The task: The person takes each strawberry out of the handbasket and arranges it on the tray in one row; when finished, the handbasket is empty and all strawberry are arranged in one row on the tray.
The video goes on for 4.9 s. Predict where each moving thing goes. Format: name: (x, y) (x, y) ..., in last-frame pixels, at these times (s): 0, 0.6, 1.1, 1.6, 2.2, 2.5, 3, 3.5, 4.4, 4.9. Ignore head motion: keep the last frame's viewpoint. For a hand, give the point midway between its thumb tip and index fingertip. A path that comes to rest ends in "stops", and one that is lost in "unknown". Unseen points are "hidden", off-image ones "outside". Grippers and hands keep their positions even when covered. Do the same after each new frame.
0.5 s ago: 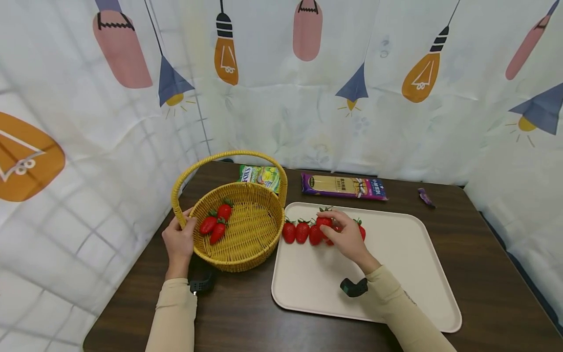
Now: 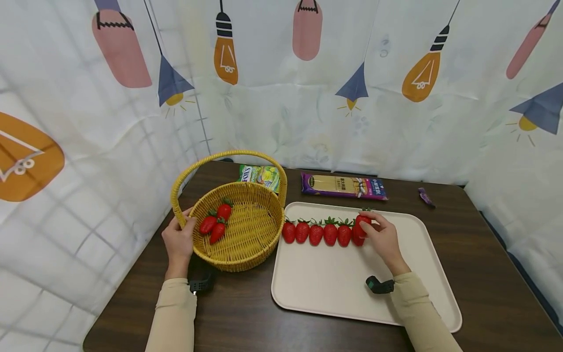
red strawberry: (362, 226) (391, 229) (387, 232) (382, 234) (373, 237) stops
right hand: (354, 218) (385, 220) (379, 225) (374, 228) (370, 230) (369, 230) (378, 226) (384, 221) (280, 215) (238, 225)

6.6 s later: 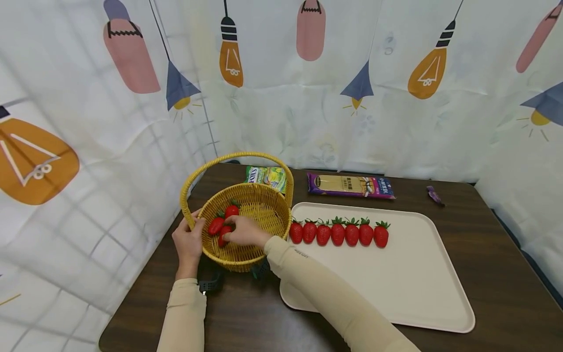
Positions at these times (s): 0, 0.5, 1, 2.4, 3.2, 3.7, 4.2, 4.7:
red strawberry: (224, 236) (220, 241) (221, 250) (298, 223) (357, 215) (381, 211) (400, 217) (405, 228)
right hand: (213, 231) (206, 240) (206, 255) (287, 216) (348, 208) (375, 205) (394, 212) (398, 223)

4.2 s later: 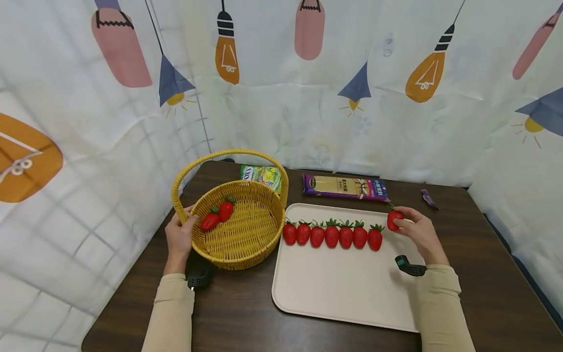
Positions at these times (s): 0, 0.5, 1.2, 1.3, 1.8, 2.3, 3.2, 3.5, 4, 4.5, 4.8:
red strawberry: (395, 220) (400, 232) (397, 236) (395, 237) (389, 238) stops
right hand: (389, 215) (393, 226) (393, 233) (391, 233) (385, 235) (383, 236) (384, 234) (391, 225) (389, 211) (329, 202) (287, 205)

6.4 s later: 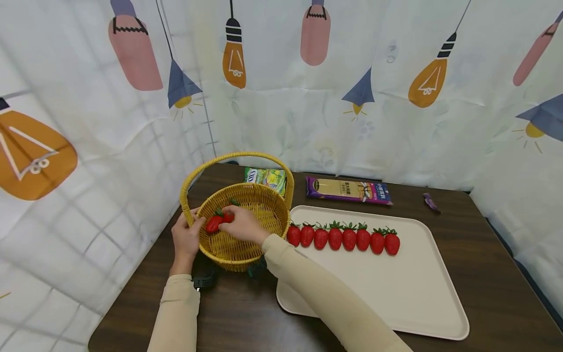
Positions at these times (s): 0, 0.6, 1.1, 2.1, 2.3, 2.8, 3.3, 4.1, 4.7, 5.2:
red strawberry: (215, 224) (213, 225) (215, 224) (211, 238) (212, 245) (220, 252) (229, 247) (246, 233) (262, 230) (293, 233)
right hand: (209, 220) (203, 216) (210, 216) (201, 235) (200, 244) (204, 255) (209, 250) (229, 236) (248, 228) (281, 232)

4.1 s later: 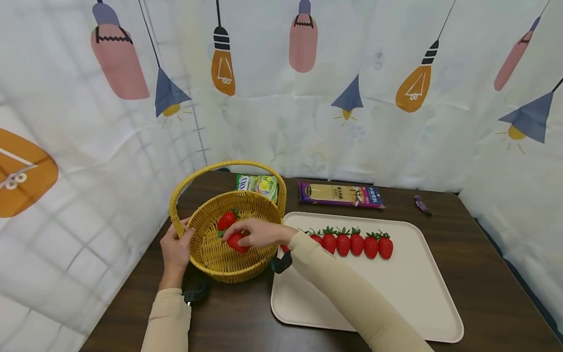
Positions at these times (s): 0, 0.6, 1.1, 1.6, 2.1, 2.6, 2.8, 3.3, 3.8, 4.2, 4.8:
red strawberry: (238, 242) (254, 238) (286, 240) (331, 241) (372, 240) (406, 237) (414, 240) (405, 244) (400, 245) stops
right hand: (221, 245) (240, 237) (274, 239) (322, 237) (366, 230) (401, 231) (410, 231) (401, 238) (397, 239) (397, 238) (402, 230)

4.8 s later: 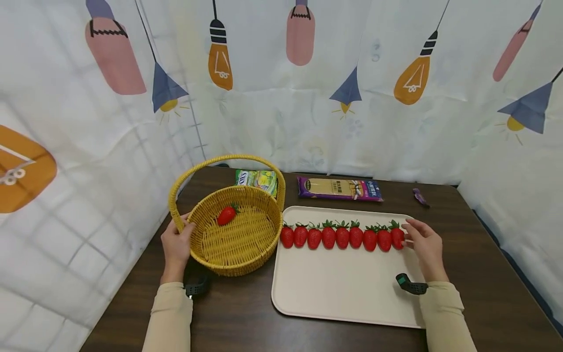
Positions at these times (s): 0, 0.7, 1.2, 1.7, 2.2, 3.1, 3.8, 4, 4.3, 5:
red strawberry: (226, 215) (226, 215) (226, 215) (226, 215) (226, 216) (226, 217) (217, 232) (216, 237) (213, 242) (213, 258)
right hand: (401, 223) (320, 210) (267, 214) (235, 218) (223, 218) (218, 210) (206, 228) (204, 233) (201, 237) (199, 260)

